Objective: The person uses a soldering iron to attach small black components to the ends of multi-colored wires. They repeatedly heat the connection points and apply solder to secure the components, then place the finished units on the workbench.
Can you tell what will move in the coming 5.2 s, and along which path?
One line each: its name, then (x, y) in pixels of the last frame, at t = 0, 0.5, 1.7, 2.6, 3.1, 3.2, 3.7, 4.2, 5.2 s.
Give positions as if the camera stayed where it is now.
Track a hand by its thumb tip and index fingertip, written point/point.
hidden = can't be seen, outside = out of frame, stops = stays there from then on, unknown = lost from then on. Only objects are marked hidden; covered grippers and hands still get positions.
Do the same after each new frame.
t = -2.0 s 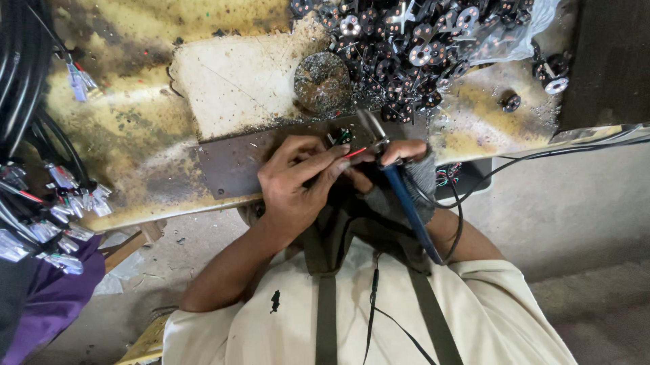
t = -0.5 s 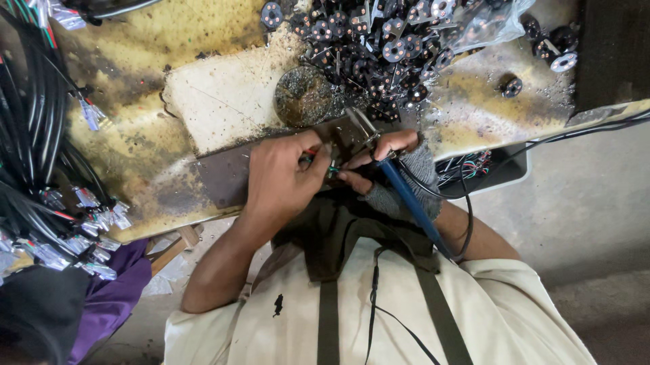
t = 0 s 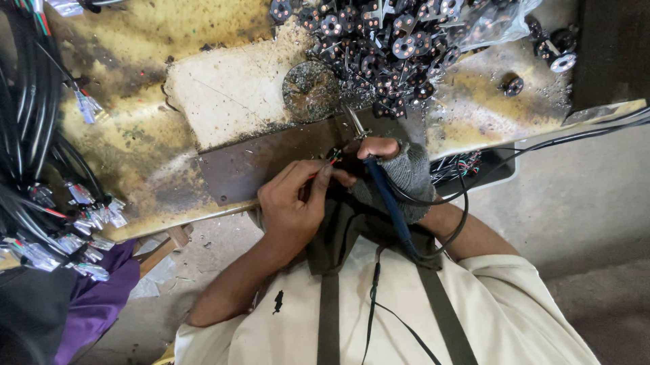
blue-handled soldering iron: (384, 188) (388, 181) (417, 202) (420, 202) (412, 221) (416, 223) (416, 229) (428, 205) (420, 200)
right hand: (359, 153)/(359, 164) (346, 177)/(365, 154) (381, 180)/(391, 174) (383, 181)/(393, 175) (379, 189)/(383, 195) (383, 189)/(387, 198) (378, 190)/(380, 192) (392, 183)/(404, 177) (385, 178)/(398, 171)

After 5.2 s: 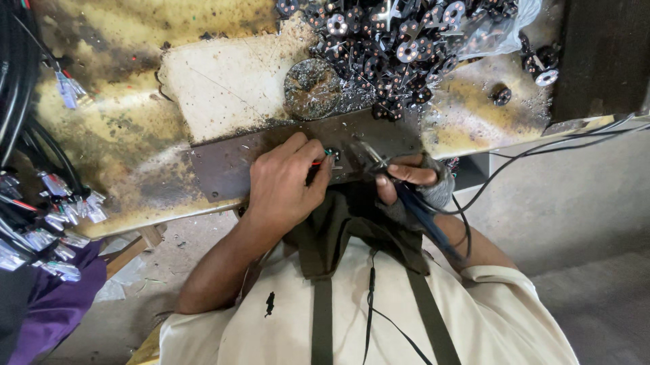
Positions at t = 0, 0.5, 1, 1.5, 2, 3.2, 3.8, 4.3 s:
blue-handled soldering iron: (410, 201) (378, 141) (401, 178) (354, 147) (409, 151) (387, 180) (409, 186) (383, 177)
black cable with colored wires: (315, 164) (314, 163) (317, 160) (321, 164) (322, 164) (279, 154) (153, 0) (153, 0)
small round black component: hidden hidden hidden (382, 133) (379, 127) (345, 146) stops
left hand: (329, 160)/(317, 162) (329, 158)/(317, 160) (328, 159)/(318, 160) (326, 163)/(316, 158) (328, 162)/(318, 161) (306, 148)/(265, 84) (46, 168)/(28, 175) (87, 124)/(67, 97)
right hand: (377, 179)/(391, 172) (369, 90)/(369, 88) (381, 159)/(381, 144) (361, 167)/(348, 147) (371, 131)/(396, 113) (346, 156)/(376, 141) (371, 171)/(379, 150) (347, 159)/(369, 147)

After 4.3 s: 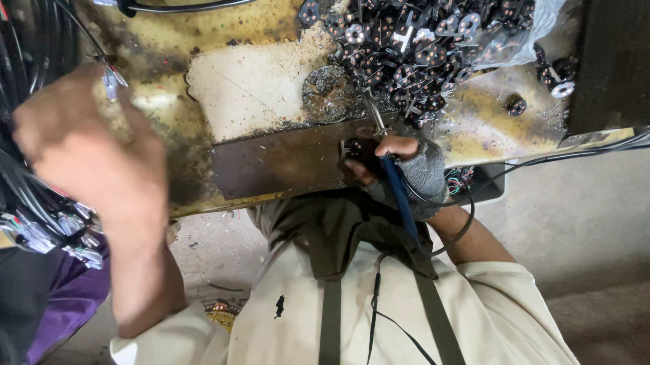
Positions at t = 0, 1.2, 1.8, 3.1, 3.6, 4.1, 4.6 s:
blue-handled soldering iron: (395, 182) (382, 192) (377, 195) (422, 221) (441, 197) (424, 198) (395, 188)
black cable with colored wires: hidden (334, 170) (329, 175) (316, 176) stops
small round black component: (354, 148) hidden (330, 144) stops
left hand: (117, 120)/(101, 94) (330, 184)/(332, 171) (326, 179)/(325, 170) (331, 172)/(328, 169) stops
right hand: (359, 164)/(382, 152) (368, 174)/(363, 174) (355, 184)/(356, 180) (390, 193)/(393, 190) (411, 167)/(431, 152) (399, 158)/(411, 165) (388, 175)/(383, 165)

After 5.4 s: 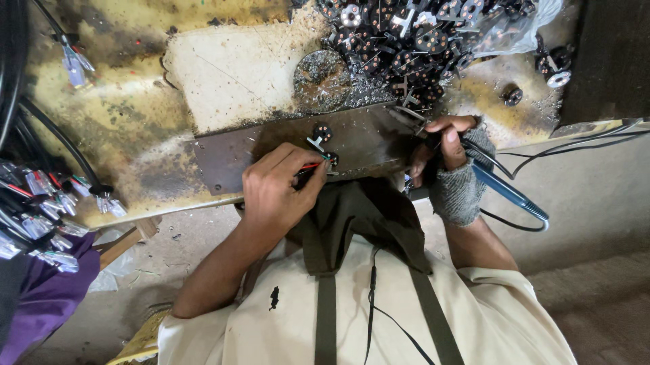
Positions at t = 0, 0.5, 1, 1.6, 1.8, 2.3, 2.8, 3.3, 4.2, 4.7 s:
blue-handled soldering iron: (481, 174) (369, 156) (396, 169) (390, 171) (394, 177) (419, 174) (415, 169) (417, 179) (393, 177) (425, 197)
black cable with colored wires: (307, 168) (308, 168) (199, 217) hidden hidden hidden hidden hidden hidden hidden
black cable with colored wires: (47, 16) (47, 16) (47, 16) (209, 101) (255, 126) (356, 179) (344, 154) (332, 156) (309, 100) (327, 155)
small round black component: (322, 134) (328, 137) (353, 143) (352, 140) (356, 140) (352, 141) (352, 141) (352, 141) (351, 145) (352, 149)
left hand: (322, 162)/(318, 160) (320, 165)/(313, 158) (338, 162)/(289, 91) outside (20, 94)/(1, 92) (329, 207)/(329, 205) (335, 163)/(332, 157) (336, 159)/(334, 166) (319, 109)/(304, 113) (342, 159)/(331, 158)
right hand: (448, 131)/(434, 125) (327, 142)/(352, 124) (355, 144)/(380, 133) (354, 149)/(380, 140) (359, 147)/(379, 138) (378, 150)/(416, 133) (364, 153)/(398, 135) (362, 165)/(378, 154) (366, 158)/(374, 143) (394, 168)/(413, 159)

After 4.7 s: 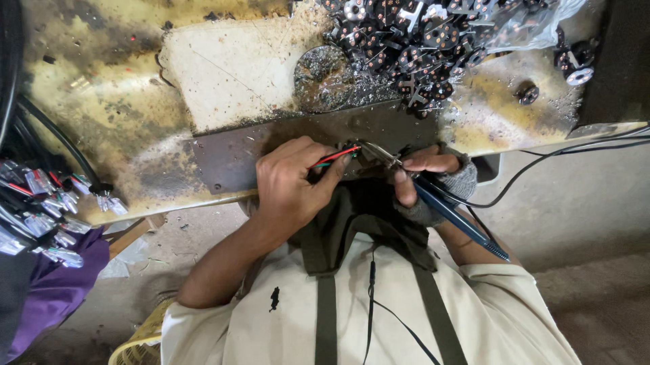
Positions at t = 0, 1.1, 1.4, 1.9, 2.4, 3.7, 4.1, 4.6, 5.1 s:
blue-handled soldering iron: (431, 199) (429, 208) (422, 213) (415, 226) (439, 202) (415, 165) (416, 182) (389, 190) (398, 189)
black cable with colored wires: (325, 160) (326, 156) (325, 153) (324, 152) (328, 153) (322, 152) (330, 153) (347, 155) (348, 152)
small round black component: (352, 148) (352, 148) (352, 148) (352, 148) (352, 148) (354, 149) (353, 166) (346, 143) (346, 148)
left hand: (344, 159)/(333, 158) (349, 153)/(336, 154) (349, 154)/(334, 157) (349, 154)/(334, 157) (349, 153)/(333, 157) (335, 134)/(327, 137) (340, 139)/(329, 144) (341, 167)/(340, 160) (339, 161)/(333, 157)
right hand: (400, 168)/(419, 159) (406, 175)/(414, 175) (402, 183)/(413, 180) (393, 187)/(401, 193) (398, 169)/(414, 161) (360, 146)/(383, 134) (357, 168)/(371, 161) (361, 170)/(372, 168) (351, 169)/(371, 157)

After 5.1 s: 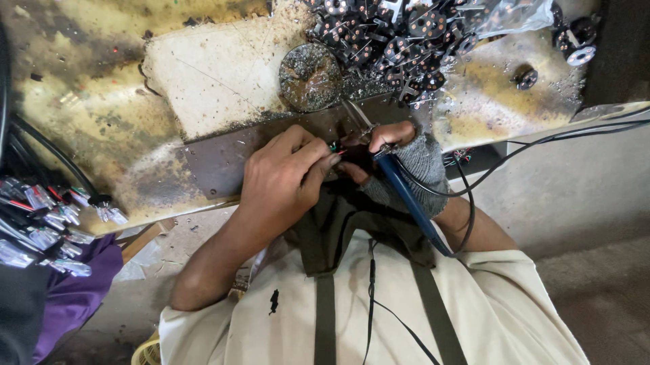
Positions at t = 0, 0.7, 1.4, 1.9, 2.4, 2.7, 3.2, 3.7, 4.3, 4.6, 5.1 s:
blue-handled soldering iron: (396, 182) (404, 215) (419, 210) (430, 202) (419, 216) (424, 209) (434, 199) (426, 178) (407, 177) (422, 174) (384, 134)
black cable with colored wires: (333, 152) (321, 161) (320, 163) (320, 163) (319, 163) (319, 162) (319, 162) (321, 159) stops
right hand: (348, 165)/(367, 152) (385, 177)/(392, 168) (396, 177)/(400, 172) (391, 179)/(403, 172) (383, 182)/(391, 181) (386, 178)/(386, 174) (397, 175)/(403, 171) (383, 160)/(392, 147) (387, 124)/(384, 128) (394, 143)/(397, 134) (393, 147)/(383, 132)

